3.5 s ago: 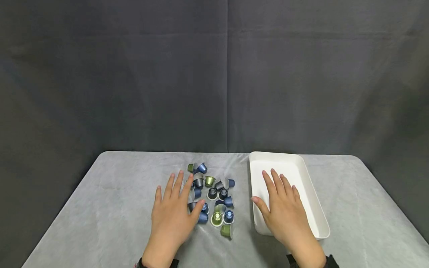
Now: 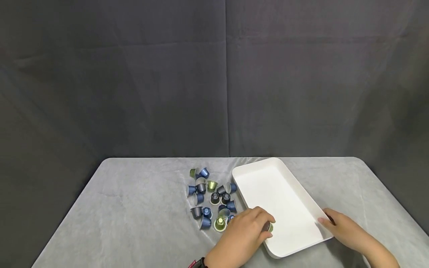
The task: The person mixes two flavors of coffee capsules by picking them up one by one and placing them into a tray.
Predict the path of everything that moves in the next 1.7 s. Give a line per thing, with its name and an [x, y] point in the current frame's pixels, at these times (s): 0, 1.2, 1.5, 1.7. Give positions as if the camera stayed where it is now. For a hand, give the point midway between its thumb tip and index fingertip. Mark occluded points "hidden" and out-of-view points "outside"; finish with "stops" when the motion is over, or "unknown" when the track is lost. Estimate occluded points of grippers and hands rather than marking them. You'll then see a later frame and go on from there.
green coffee capsule: [269, 227] [279, 246] stops
left hand: [270, 223] [282, 236] [265, 216] [249, 207]

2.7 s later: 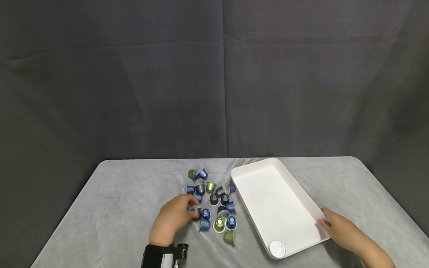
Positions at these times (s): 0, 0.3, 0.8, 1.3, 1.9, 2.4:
dark gray coffee capsule: [196, 213] [195, 214] [196, 213] [194, 206] [201, 195] [215, 193]

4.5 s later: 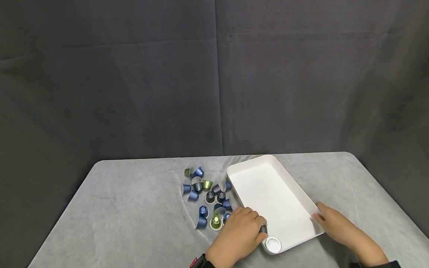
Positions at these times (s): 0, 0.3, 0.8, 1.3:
left hand: [263, 224] [260, 219] [241, 202] [216, 189]

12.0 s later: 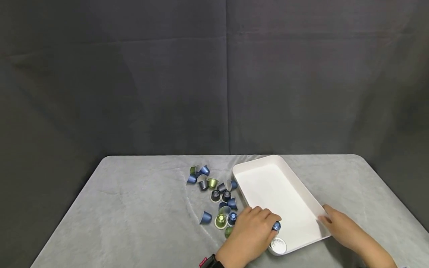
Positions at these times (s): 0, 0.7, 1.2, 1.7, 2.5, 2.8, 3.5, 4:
blue coffee capsule: [276, 226] [293, 232] stops
left hand: [274, 220] [273, 217] [261, 209] [243, 206] [217, 208] [212, 209] [207, 208] unknown

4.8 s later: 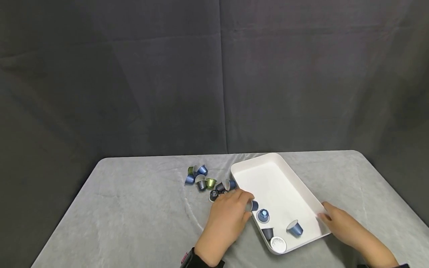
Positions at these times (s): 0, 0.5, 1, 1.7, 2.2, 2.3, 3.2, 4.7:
blue coffee capsule: [252, 205] [268, 221] [267, 220] stops
green coffee capsule: hidden [219, 220] [219, 220] [219, 220] [219, 221] [219, 221] [220, 221] [219, 210]
left hand: [250, 202] [264, 216] [266, 217] [259, 215] [237, 203] [232, 201] [222, 212] [221, 206]

